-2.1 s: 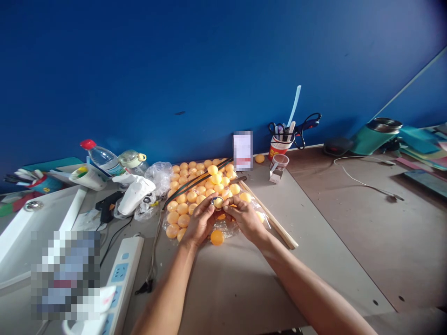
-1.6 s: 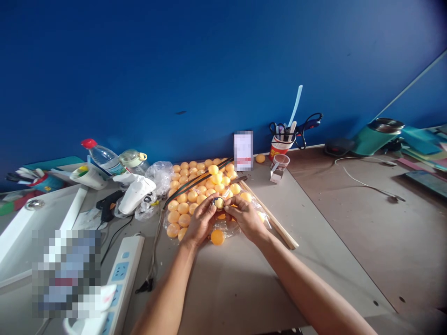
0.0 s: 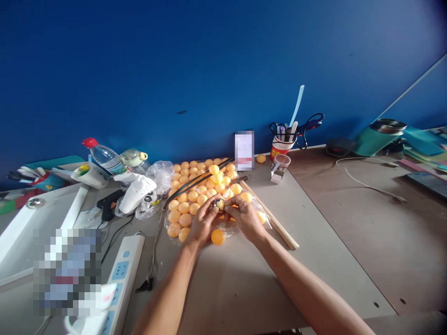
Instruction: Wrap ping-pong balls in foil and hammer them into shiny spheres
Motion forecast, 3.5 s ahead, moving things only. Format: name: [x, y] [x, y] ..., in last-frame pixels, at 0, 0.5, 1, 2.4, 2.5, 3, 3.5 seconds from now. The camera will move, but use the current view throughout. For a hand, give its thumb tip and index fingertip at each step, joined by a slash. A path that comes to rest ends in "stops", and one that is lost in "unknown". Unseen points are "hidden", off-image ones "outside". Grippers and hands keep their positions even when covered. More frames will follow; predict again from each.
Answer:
foil-wrapped ping-pong ball: [220, 204] [218, 201] [215, 201] [202, 200] stops
small wooden-handled hammer: [267, 212] [267, 212] [267, 212] [255, 198] [256, 198] [253, 196] [254, 191]
left hand: [218, 207]/[219, 196] [215, 203]/[217, 193] [212, 202]/[213, 192] [207, 200]/[205, 192] [210, 202]/[205, 191] stops
right hand: [223, 206]/[228, 208] [227, 204]/[230, 205] [225, 210]/[217, 206] [254, 197]/[253, 198] [255, 198]/[253, 199] [255, 202]/[252, 198] [251, 194]/[252, 200]

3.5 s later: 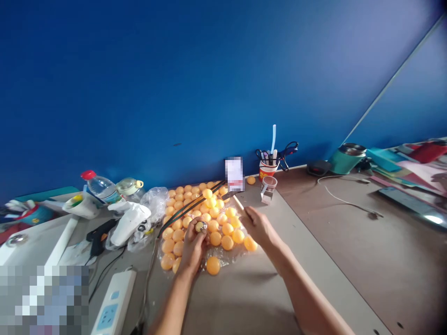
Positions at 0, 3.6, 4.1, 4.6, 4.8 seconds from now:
foil-wrapped ping-pong ball: [200, 227] hidden [191, 233] stops
small wooden-handled hammer: [247, 215] [213, 243] stops
right hand: [244, 218]/[245, 224] [221, 250]/[219, 253] stops

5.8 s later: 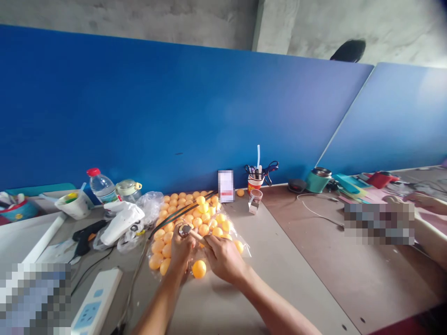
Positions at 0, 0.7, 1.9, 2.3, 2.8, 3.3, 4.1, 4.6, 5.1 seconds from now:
small wooden-handled hammer: [203, 240] [206, 238] [211, 241] [214, 242] [216, 240] [216, 238] [216, 239] [216, 240] [214, 243]
right hand: [208, 246]/[207, 250] [212, 244]/[212, 249] [212, 245]/[215, 251] [215, 248]/[218, 253] [219, 244]/[221, 250] [220, 243]/[221, 248] [217, 246]/[218, 250] [216, 246]/[219, 252] [216, 249]/[219, 254]

